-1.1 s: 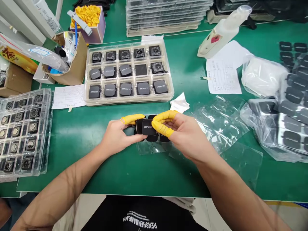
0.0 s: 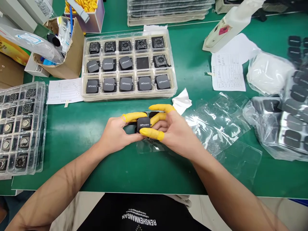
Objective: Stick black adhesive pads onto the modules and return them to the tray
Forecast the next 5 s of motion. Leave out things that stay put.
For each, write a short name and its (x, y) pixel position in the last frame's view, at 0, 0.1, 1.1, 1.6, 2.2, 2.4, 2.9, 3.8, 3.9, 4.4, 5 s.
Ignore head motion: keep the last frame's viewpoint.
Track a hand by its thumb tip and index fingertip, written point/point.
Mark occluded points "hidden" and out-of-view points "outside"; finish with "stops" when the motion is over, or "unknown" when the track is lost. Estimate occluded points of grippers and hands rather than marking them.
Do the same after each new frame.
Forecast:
black square watch module: (143, 125) (143, 126) (141, 63) stops
black square watch module: (160, 61) (160, 61) (158, 62) (137, 119) (137, 121) (138, 121) (139, 122) (137, 119) (137, 121) (137, 119) (141, 123)
black adhesive pad with logo: (143, 124) (143, 124) (141, 62) stops
black adhesive pad with logo: hidden hidden (162, 120) (162, 120) (162, 120) (162, 120) (162, 120) (162, 120) (162, 120) (166, 113) (143, 123)
small white wiping cloth: (181, 102) (181, 102) (181, 102) (181, 102) (181, 102) (181, 102) (153, 114) (172, 104) (170, 102) stops
left hand: (147, 137)/(145, 117) (147, 137)/(146, 117) (134, 122)/(141, 117) (145, 132)/(138, 108) (145, 132)/(140, 113) (145, 129)/(139, 112) (143, 132)/(141, 115) (142, 128)/(136, 112) (142, 129)/(136, 112) (143, 128)/(136, 111) (144, 131)/(142, 113)
right hand: (140, 126)/(149, 110) (141, 122)/(147, 109) (155, 65)/(160, 60) (131, 125)/(136, 114) (146, 119)/(143, 122) (195, 120)/(194, 121) (152, 117)/(148, 116) (162, 118)/(165, 105) (164, 114)/(166, 107) (165, 107)/(166, 108) (140, 122)/(147, 117)

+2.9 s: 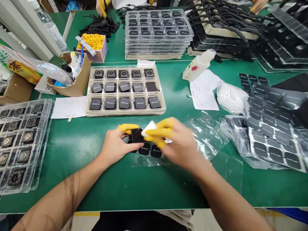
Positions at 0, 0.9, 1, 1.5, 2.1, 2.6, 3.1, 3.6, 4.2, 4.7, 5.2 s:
black adhesive pad with logo: (158, 134) (158, 134) (158, 134) (161, 127) (141, 137) (156, 129) (166, 124) (181, 118) (148, 126) (150, 138) (146, 138)
small white wiping cloth: (150, 129) (164, 121) (163, 119) (163, 119) (163, 119) (163, 119) (164, 123) (170, 117) (136, 130) (176, 117) (176, 117)
right hand: (149, 132)/(145, 130) (158, 132)/(159, 121) (159, 129)/(160, 123) (159, 123)/(160, 124) (140, 135)/(145, 131) (156, 125)/(160, 124) (166, 123)/(172, 121) (180, 120)/(184, 118) (154, 130)/(159, 127) (148, 139)/(153, 136) (145, 134)/(148, 133)

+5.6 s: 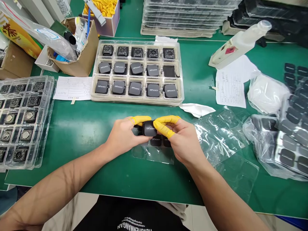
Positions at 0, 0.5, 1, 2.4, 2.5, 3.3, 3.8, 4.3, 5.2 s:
black square watch module: (149, 128) (149, 128) (149, 129) (169, 70) stops
black square watch module: (169, 53) (169, 53) (169, 53) (169, 53) (166, 52) (140, 130) (145, 127) stops
black adhesive pad with logo: (150, 128) (149, 128) (150, 129) (169, 69) stops
small white wiping cloth: (197, 110) (197, 110) (197, 110) (197, 110) (197, 110) (197, 110) (197, 110) (197, 110) (157, 130)
left hand: (149, 135)/(150, 120) (150, 136)/(150, 119) (150, 137)/(150, 120) (143, 127)/(151, 122) (142, 127)/(151, 122) (152, 140)/(147, 114) (147, 134)/(146, 118) (149, 132)/(145, 117) (147, 135)/(148, 118)
right hand: (152, 126)/(157, 123) (150, 126)/(155, 123) (151, 124)/(157, 119) (168, 53)/(171, 50) (163, 55)/(167, 52) unknown

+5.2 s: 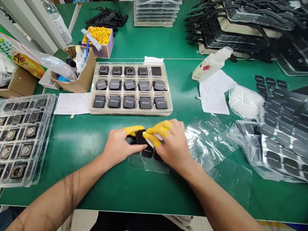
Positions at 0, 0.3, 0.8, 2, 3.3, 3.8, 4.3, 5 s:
black square watch module: (141, 137) (141, 135) (139, 134) (143, 139) (143, 139) (156, 72) (156, 71) (157, 69)
black square watch module: (142, 71) (142, 71) (142, 71) (142, 71) (142, 71) (142, 71) (142, 91) (140, 136)
black adhesive pad with logo: (150, 134) (150, 134) (150, 134) (144, 139) (143, 138) (156, 71) stops
small white wiping cloth: (151, 139) (166, 123) (169, 121) stops
left hand: (143, 144)/(143, 128) (145, 143)/(142, 127) (146, 143)/(140, 126) (144, 146)/(145, 129) (147, 147)/(145, 131) (139, 137)/(143, 132) (139, 138)/(144, 132) (148, 147)/(142, 126)
right hand: (143, 132)/(142, 132) (163, 120)/(162, 119) (156, 127)/(155, 126) (144, 136)/(147, 133) (139, 135)/(144, 123) (156, 64)/(156, 65) unknown

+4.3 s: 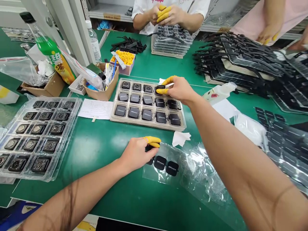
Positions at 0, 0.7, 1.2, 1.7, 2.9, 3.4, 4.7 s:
black square watch module: (161, 106) (161, 146) (159, 144) (159, 145) (169, 157) (171, 159) (160, 150)
small white wiping cloth: (180, 139) (180, 139) (180, 139) (183, 140) (199, 136) stops
clear backing sheet of black pads: (162, 164) (162, 164) (162, 164) (162, 164) (162, 164) (170, 164) (164, 161)
left hand: (157, 149)/(161, 144) (165, 158)/(159, 138) (164, 156)/(159, 138) (163, 157)/(159, 139) (168, 164)/(172, 153) (167, 166)/(174, 156) (161, 160)/(162, 143)

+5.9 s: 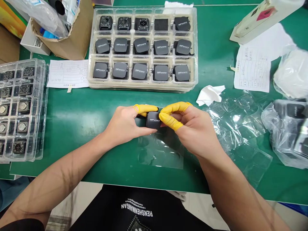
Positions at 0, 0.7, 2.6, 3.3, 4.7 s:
black square watch module: (153, 120) (153, 120) hidden (161, 16) (161, 16)
black square watch module: (142, 24) (142, 24) hidden (150, 114) (215, 58)
black adhesive pad with logo: (154, 120) (153, 120) hidden (161, 15) (161, 15)
left hand: (154, 130)/(158, 110) (154, 130)/(157, 111) (142, 114)/(155, 111) (155, 129)/(151, 102) (151, 120)/(151, 109)

